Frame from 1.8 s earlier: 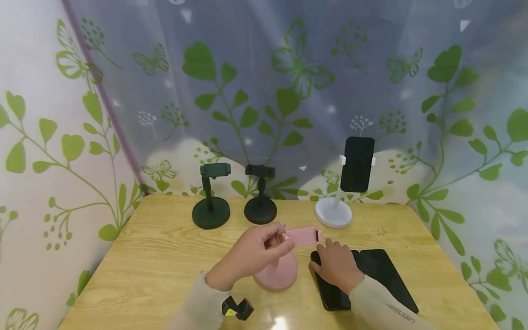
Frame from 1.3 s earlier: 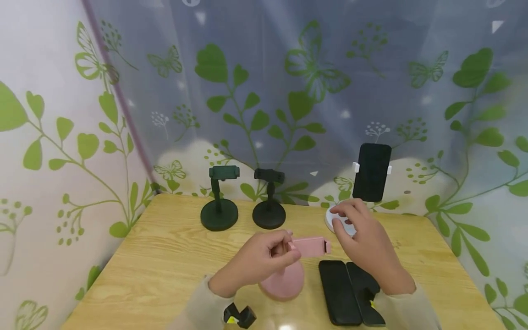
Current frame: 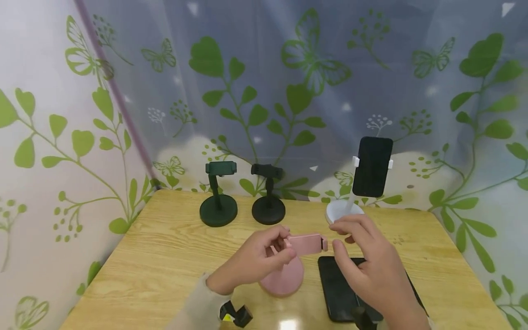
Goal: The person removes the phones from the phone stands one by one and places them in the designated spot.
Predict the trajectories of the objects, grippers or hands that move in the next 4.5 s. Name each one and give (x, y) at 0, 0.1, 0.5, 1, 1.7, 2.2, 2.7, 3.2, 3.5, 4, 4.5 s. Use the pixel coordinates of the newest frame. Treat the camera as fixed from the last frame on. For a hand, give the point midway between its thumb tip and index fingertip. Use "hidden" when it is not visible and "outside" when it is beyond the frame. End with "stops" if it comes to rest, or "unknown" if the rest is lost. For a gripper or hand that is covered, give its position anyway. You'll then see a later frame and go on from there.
pink phone stand: (289, 263) (290, 263) (294, 263) (302, 280) (320, 237) (314, 211) (314, 202) (306, 199) stops
left hand: (293, 245) (292, 243) (295, 240) (298, 254) (302, 199) (309, 182) (310, 174) (301, 183) (287, 205) (263, 207) (257, 204)
right hand: (329, 232) (335, 229) (340, 227) (344, 228) (385, 225) (390, 225) (381, 225) (369, 224) (360, 221) (349, 214) (365, 190)

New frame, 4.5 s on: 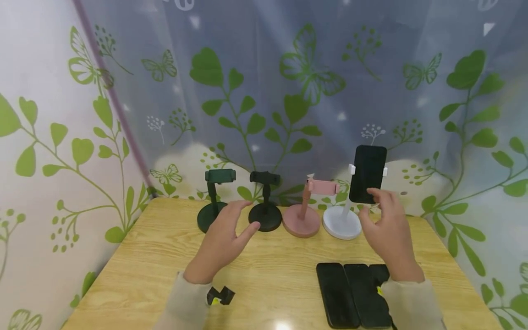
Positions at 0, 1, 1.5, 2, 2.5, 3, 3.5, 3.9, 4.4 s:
white phone stand: (346, 210) (345, 210) (346, 211) (346, 211) (348, 211) (381, 206) (333, 255) (284, 272) (273, 277)
black smartphone: (368, 174) (366, 174) (369, 174) (369, 174) (372, 175) (414, 164) (365, 209) (306, 241) (291, 247)
left hand: (257, 211) (257, 215) (259, 216) (260, 218) (260, 218) (264, 221) (266, 227) (261, 234) (264, 244)
right hand: (361, 196) (375, 170) (382, 166) (382, 166) (387, 167) (424, 160) (374, 195) (319, 221) (303, 228)

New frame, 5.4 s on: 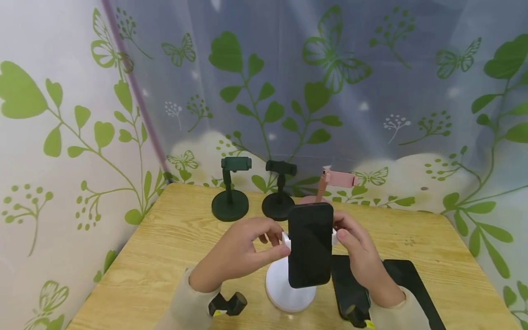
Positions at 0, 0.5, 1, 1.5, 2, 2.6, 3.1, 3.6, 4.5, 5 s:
left hand: (285, 243) (285, 246) (285, 244) (284, 239) (284, 238) (284, 237) stops
right hand: (323, 221) (316, 219) (316, 223) (320, 230) (323, 234) (324, 225) (327, 229) (328, 229) (334, 220) (330, 219)

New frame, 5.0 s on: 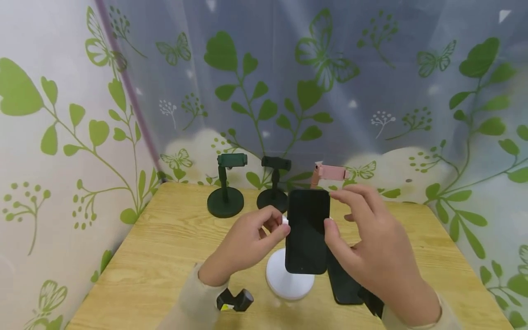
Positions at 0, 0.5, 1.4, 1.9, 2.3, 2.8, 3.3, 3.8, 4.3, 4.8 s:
right hand: (326, 207) (289, 195) (288, 201) (290, 204) stops

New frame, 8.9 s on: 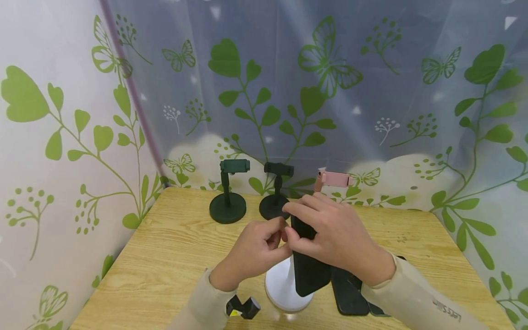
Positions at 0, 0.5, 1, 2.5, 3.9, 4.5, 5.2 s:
black smartphone: (313, 251) (313, 252) (309, 252) (430, 262) (445, 287) (437, 287) (437, 290)
right hand: (285, 217) (288, 218) (289, 220) (421, 236) (411, 258) (401, 256) (403, 257)

